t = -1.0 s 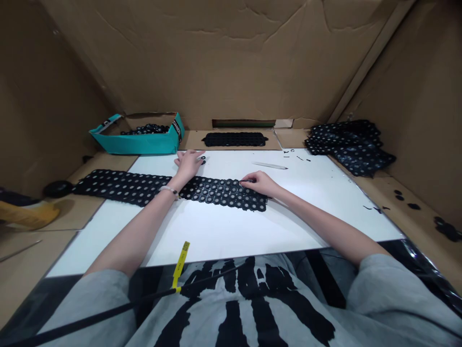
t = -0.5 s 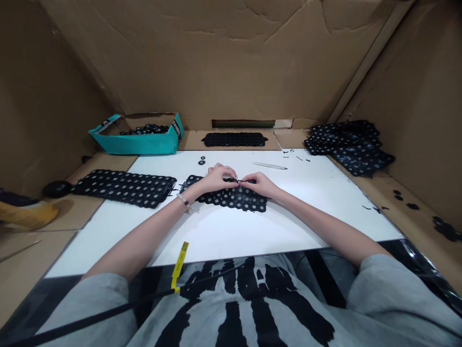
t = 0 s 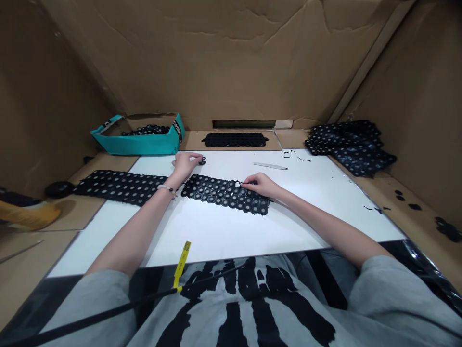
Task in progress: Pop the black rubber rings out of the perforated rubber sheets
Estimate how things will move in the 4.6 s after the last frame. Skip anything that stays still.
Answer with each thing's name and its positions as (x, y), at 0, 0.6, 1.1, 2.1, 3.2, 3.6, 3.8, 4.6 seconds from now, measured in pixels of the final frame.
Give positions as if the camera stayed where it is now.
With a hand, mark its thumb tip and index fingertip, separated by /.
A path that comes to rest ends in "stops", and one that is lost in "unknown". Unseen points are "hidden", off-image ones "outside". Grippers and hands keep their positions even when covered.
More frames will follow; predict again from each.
black perforated rubber sheet: (226, 194) (237, 195) (237, 197) (240, 197) (243, 196) stops

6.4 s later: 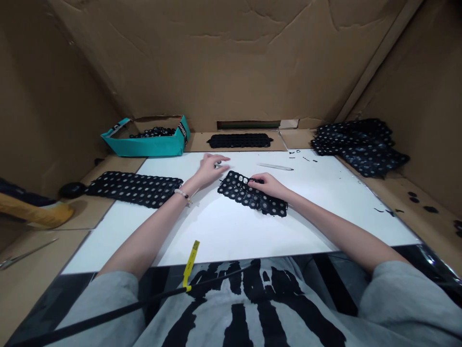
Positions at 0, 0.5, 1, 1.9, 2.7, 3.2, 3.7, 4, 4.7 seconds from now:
left hand: (228, 168)/(229, 164) (234, 176)/(233, 173) (206, 157)/(206, 159) (234, 175)/(232, 172) (217, 159)/(218, 155) (224, 164)/(224, 165) (231, 171)/(233, 167) (230, 166)/(230, 168) (215, 151)/(214, 151)
right hand: (249, 184)/(252, 189) (248, 183)/(251, 188) (249, 184)/(253, 189) (249, 181)/(252, 187) (250, 181)/(254, 187) (249, 180)/(252, 186) (249, 183)/(251, 188) (248, 182)/(251, 188) (248, 173)/(252, 180)

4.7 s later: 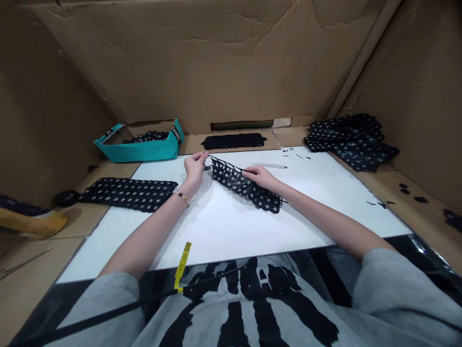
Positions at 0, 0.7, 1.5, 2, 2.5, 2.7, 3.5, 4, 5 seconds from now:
black perforated rubber sheet: (245, 186) (248, 196) (247, 195) (247, 196) (247, 195) (247, 195) (248, 196) (247, 196) (252, 195)
right hand: (241, 173)/(247, 179) (244, 184)/(250, 189) (244, 184)/(250, 189) (244, 185)/(249, 190) (244, 185)/(248, 190) (244, 185)/(248, 190) (244, 185)/(250, 190) (244, 185)/(250, 190) (248, 175)/(244, 172)

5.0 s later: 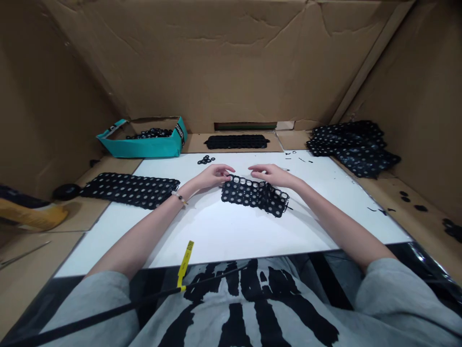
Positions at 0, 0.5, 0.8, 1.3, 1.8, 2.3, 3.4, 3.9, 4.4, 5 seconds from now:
black perforated rubber sheet: (254, 196) (247, 198) (247, 196) (247, 196) (248, 197) (248, 196) (248, 198) (244, 195) (247, 196) (243, 194)
left hand: (233, 178)/(235, 174) (225, 182)/(223, 180) (217, 172)/(217, 174) (198, 164)/(199, 161) (224, 184)/(224, 180) (225, 178)/(226, 183) (228, 182)/(227, 180) (199, 162)/(199, 157) (228, 179)/(228, 180) (202, 162)/(205, 164)
right hand: (251, 175)/(246, 173) (228, 182)/(231, 183) (227, 183)/(236, 186) (227, 183)/(237, 186) (229, 182)/(228, 184) (229, 181)/(232, 184) (231, 182)/(233, 184) (231, 182)/(237, 186) (233, 184)/(234, 185) (234, 184)/(237, 184)

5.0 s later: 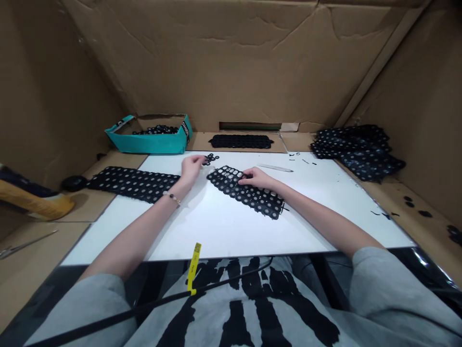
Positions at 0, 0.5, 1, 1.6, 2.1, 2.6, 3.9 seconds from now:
black perforated rubber sheet: (246, 193) (249, 195) (242, 189) (246, 194) (244, 192) (239, 190) (236, 188)
left hand: (207, 160)/(209, 162) (229, 177)/(229, 171) (213, 163)/(214, 165) (232, 178)/(231, 173) (232, 176)/(233, 178) (199, 162)/(197, 153) (199, 162)/(199, 154)

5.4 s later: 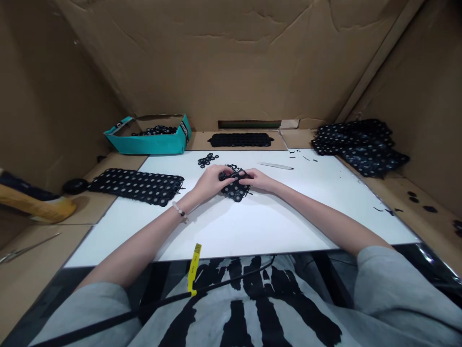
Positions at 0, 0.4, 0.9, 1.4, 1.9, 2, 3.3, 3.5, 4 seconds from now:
black perforated rubber sheet: (234, 183) (228, 178) (230, 181) (232, 182) (227, 184) (227, 181) (225, 180) (225, 179) (232, 176)
left hand: (234, 179)/(233, 175) (217, 164)/(216, 165) (223, 169)/(224, 166) (233, 178)/(233, 174) (202, 158)/(201, 159) (202, 163)/(201, 159) (204, 155)/(205, 156) (201, 161)/(200, 161) (236, 181)/(233, 176)

